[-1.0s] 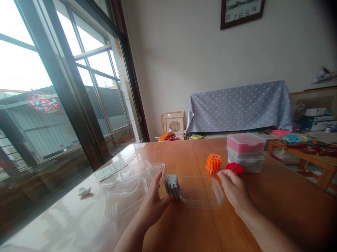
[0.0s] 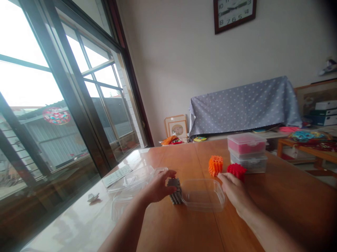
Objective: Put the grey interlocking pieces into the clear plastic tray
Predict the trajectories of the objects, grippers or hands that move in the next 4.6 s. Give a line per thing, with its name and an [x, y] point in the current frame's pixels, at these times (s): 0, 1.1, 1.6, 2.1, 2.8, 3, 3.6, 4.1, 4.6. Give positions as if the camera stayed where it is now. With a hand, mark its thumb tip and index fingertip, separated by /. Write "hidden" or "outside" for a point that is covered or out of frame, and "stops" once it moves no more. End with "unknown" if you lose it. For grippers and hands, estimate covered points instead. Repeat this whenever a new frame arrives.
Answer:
grey interlocking piece: [173, 182] [214, 197] [213, 198] [213, 198] [213, 198] [213, 198] hidden hidden hidden
grey interlocking piece: hidden [174, 183] [174, 183] [174, 183] [173, 183] [180, 180] [213, 192] [214, 195] [214, 195]
left hand: [174, 190]/[176, 175] [209, 197]/[215, 194] [208, 193]/[214, 194] [172, 188]/[177, 179] [172, 190]/[174, 179] [180, 188]/[182, 177] [213, 200]/[212, 189] [204, 197]/[208, 194] [196, 187]/[200, 186]

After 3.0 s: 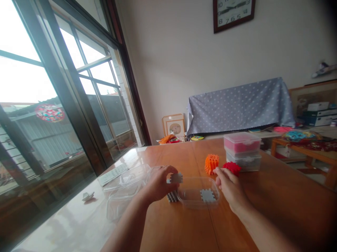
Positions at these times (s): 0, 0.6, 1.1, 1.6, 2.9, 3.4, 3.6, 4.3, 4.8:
grey interlocking piece: [176, 178] [207, 190] [209, 193] [209, 193] [209, 193] hidden hidden hidden hidden
grey interlocking piece: hidden [169, 182] [169, 182] [169, 182] [198, 185] [208, 190] stops
left hand: [176, 186]/[177, 175] [208, 198]/[207, 187] [199, 195]/[203, 192] [192, 186]/[195, 184] [199, 194]/[199, 183] [205, 196]/[204, 186] [202, 192]/[204, 188] [181, 181]/[184, 177] [168, 191]/[171, 180]

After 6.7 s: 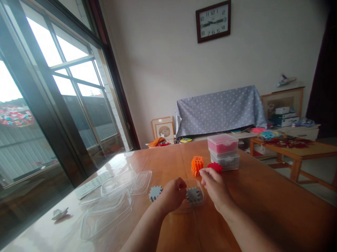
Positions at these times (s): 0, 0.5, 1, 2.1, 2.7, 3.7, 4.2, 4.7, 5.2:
grey interlocking piece: [156, 191] [156, 191] [156, 191] [156, 191] [156, 191] [154, 193] [175, 194] [171, 202] hidden
left hand: [184, 193]/[187, 191] [191, 201]/[187, 190] [187, 194]/[187, 186] [168, 179]/[168, 185] [138, 175]/[147, 178] [138, 177]/[151, 178] stops
right hand: [201, 170]/[200, 175] [200, 170]/[200, 174] [200, 170]/[200, 174] [200, 172]/[200, 174] [192, 181]/[194, 176] [156, 199]/[155, 190] [178, 199]/[175, 192] [175, 200]/[175, 198] [153, 203]/[155, 191]

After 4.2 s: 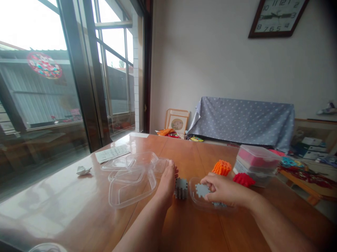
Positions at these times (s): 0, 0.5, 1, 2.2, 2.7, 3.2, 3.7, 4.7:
grey interlocking piece: [203, 190] [199, 197] hidden hidden hidden hidden hidden hidden
grey interlocking piece: [182, 183] [182, 183] [182, 183] [199, 196] [199, 196] [199, 196] hidden hidden
grey interlocking piece: hidden hidden hidden [182, 184] [182, 184] [182, 184] [182, 184] [200, 189]
right hand: [207, 196]/[203, 188] [205, 196]/[204, 195] [182, 192]/[183, 181] [207, 195]/[206, 199] [206, 188]/[202, 191] [206, 190]/[205, 193] [186, 190]/[184, 180] [205, 198]/[200, 186]

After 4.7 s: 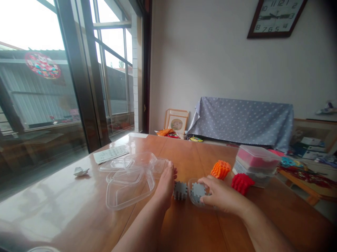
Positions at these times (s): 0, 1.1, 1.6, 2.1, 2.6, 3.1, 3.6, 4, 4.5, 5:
grey interlocking piece: [181, 187] [181, 187] [181, 187] [182, 188] [195, 182] [197, 193] stops
left hand: [170, 161]/[176, 167] [171, 162]/[177, 168] [171, 162]/[177, 168] [169, 162]/[177, 168] [169, 162]/[176, 167] [170, 162]/[177, 168] [173, 162]/[178, 168] [174, 162]/[179, 169] [181, 166]/[180, 167] [179, 197]/[184, 179]
right hand: [204, 200]/[199, 187] [206, 190]/[199, 185] [205, 186]/[201, 184] [183, 197]/[181, 184] [198, 190]/[194, 177] [205, 196]/[199, 182] [212, 195]/[210, 202] [225, 187]/[223, 191] [226, 184]/[220, 180] [224, 183]/[218, 180]

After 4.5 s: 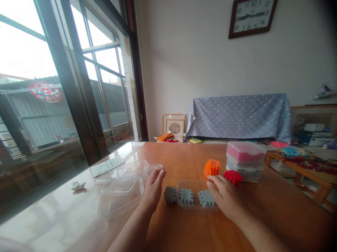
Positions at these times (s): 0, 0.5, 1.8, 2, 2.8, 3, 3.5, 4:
grey interlocking piece: [170, 192] [170, 192] [208, 196] stops
grey interlocking piece: hidden hidden [172, 191] [172, 191] [171, 192] [169, 186] [186, 192] [189, 195]
left hand: [164, 171]/[166, 172] [165, 201]/[171, 183] [211, 206]/[208, 193] [203, 196]/[203, 188] [167, 203]/[172, 186] [167, 194]/[171, 180] [186, 201]/[188, 188] [189, 199]/[193, 198]
right hand: [210, 183]/[207, 180] [209, 182]/[206, 180] [214, 175]/[214, 189] stops

